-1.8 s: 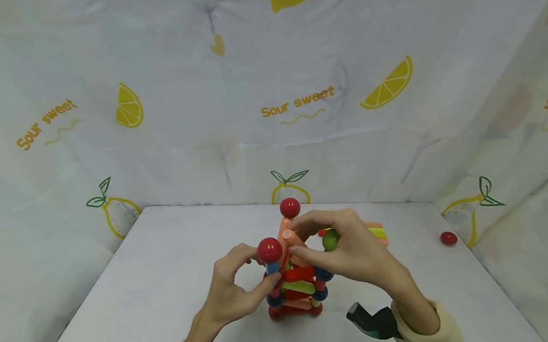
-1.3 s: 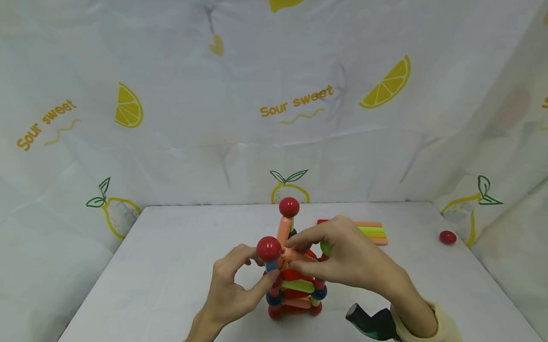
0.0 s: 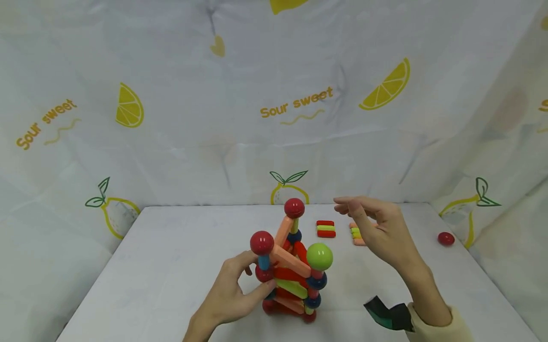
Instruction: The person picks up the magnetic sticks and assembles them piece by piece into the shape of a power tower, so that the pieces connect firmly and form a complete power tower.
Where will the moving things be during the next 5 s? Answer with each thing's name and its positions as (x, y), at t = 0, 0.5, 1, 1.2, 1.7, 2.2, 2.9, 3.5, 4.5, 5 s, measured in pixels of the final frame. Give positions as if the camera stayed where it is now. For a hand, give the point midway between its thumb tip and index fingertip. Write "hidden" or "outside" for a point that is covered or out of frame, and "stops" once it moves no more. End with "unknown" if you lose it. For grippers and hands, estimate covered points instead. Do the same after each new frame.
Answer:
long peach magnetic stick: (292, 262) (268, 250) (266, 245) (266, 245) (279, 243) (275, 247) (276, 235) stops
long peach magnetic stick: (360, 241) (360, 241) (362, 241) (362, 244) (357, 229) (327, 202) (283, 257) (285, 262) stops
left hand: (283, 272) (269, 254) (277, 263) (283, 264) (289, 264) (279, 262) (270, 270) (275, 275) (277, 272) (278, 271)
right hand: (347, 204) (359, 223) (371, 247) (368, 249) (358, 229) (330, 202) (283, 266) (283, 264) (327, 243) (330, 239)

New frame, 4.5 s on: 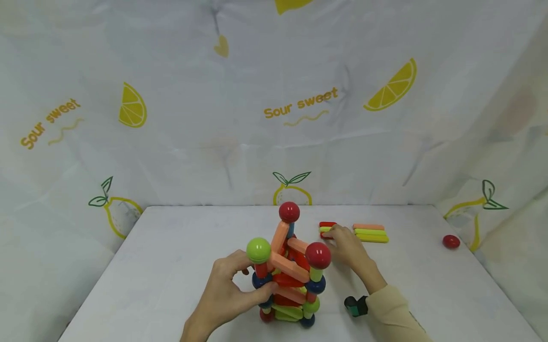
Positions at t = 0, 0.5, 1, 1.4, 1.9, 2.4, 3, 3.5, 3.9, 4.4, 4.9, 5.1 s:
magnetic stick-and-ball tower: (289, 272) (288, 272) (288, 272) (288, 272) (288, 272) (288, 273) (288, 273) (280, 271) (272, 269) stops
long peach magnetic stick: (289, 267) (289, 267) (289, 267) (288, 267) (289, 267) (289, 268) (282, 266) (277, 266) (268, 263) (268, 263) (264, 264) (261, 263)
short red magnetic stick: (326, 235) (328, 236) (330, 238) (329, 222) (313, 205) (289, 240) (289, 253) (275, 249) (266, 244) (266, 246) (262, 245) (260, 245)
short lime magnetic stick: (325, 229) (325, 229) (325, 229) (325, 229) (325, 229) (325, 229) (325, 229) (325, 229) (325, 229) (325, 230) (327, 229) (327, 204)
left hand: (280, 275) (281, 274) (280, 273) (280, 273) (280, 272) (280, 272) (280, 273) (269, 265) (249, 251) (272, 258) (275, 266) (275, 265)
right hand: (330, 245) (333, 241) (334, 242) (334, 226) (317, 212) (292, 246) (289, 260) (313, 225) (332, 215) (332, 235) (329, 230) (327, 208)

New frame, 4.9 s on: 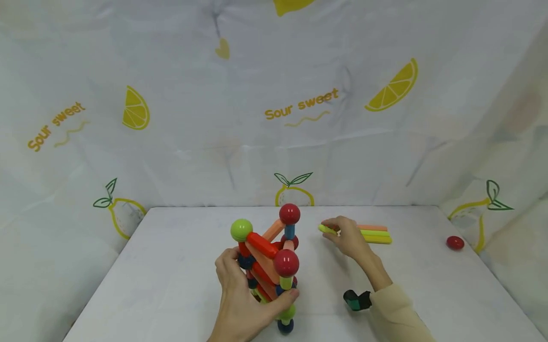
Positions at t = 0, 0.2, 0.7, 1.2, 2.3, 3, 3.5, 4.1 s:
magnetic stick-and-ball tower: (271, 269) (270, 270) (283, 273) (287, 279) (286, 282) (276, 269) (278, 269) (291, 273)
long peach magnetic stick: (272, 232) (273, 233) (286, 241) hidden (298, 256) (292, 251) (294, 253) (295, 270)
long peach magnetic stick: (265, 264) (261, 263) hidden hidden hidden (280, 232) (281, 234) (294, 246)
short red magnetic stick: (263, 245) (261, 245) (264, 243) (270, 243) (274, 240) (274, 221) (276, 222) (288, 225)
short lime magnetic stick: (328, 230) (327, 204) (305, 216) (293, 256) (286, 266) (264, 243) (263, 242) (271, 238)
short red magnetic stick: (329, 225) (329, 225) (329, 225) hidden hidden (327, 225) (326, 227) (301, 235)
left hand: (276, 266) (275, 265) (278, 266) (280, 268) (281, 277) (260, 250) (280, 260) (284, 267)
right hand: (331, 231) (328, 208) (309, 222) (298, 264) (317, 218) (335, 228) (330, 228) (308, 240)

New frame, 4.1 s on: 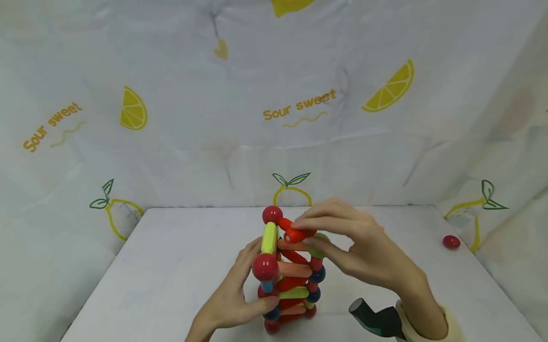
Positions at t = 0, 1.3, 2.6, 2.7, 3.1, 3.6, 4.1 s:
short red magnetic stick: (287, 225) (294, 226) stops
short lime magnetic stick: (270, 238) (271, 236) (268, 226) stops
short red magnetic stick: (300, 235) (288, 256) (284, 247) stops
long yellow magnetic stick: (375, 239) (375, 239) (363, 242) (363, 243) (335, 199) (282, 188) (282, 188)
right hand: (307, 239) (297, 267) (367, 246) (367, 246) (341, 199) (290, 183) (319, 174)

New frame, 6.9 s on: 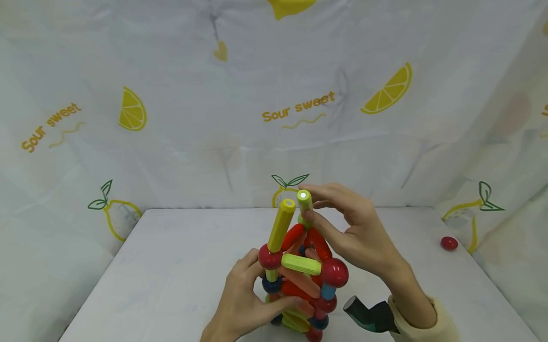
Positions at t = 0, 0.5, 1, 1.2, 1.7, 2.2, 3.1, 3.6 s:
short red magnetic stick: (320, 245) (315, 234) (316, 234) (315, 234) (314, 234) stops
long peach magnetic stick: (362, 230) (362, 230) (361, 234) (359, 235) (346, 196) (326, 225) (320, 224) (320, 224)
left hand: (302, 276) (294, 272) (294, 265) (291, 262) (297, 261) (280, 233) (288, 222) (283, 253)
right hand: (310, 206) (354, 198) (367, 235) (362, 234) (348, 194) (326, 220) (373, 191) (445, 227)

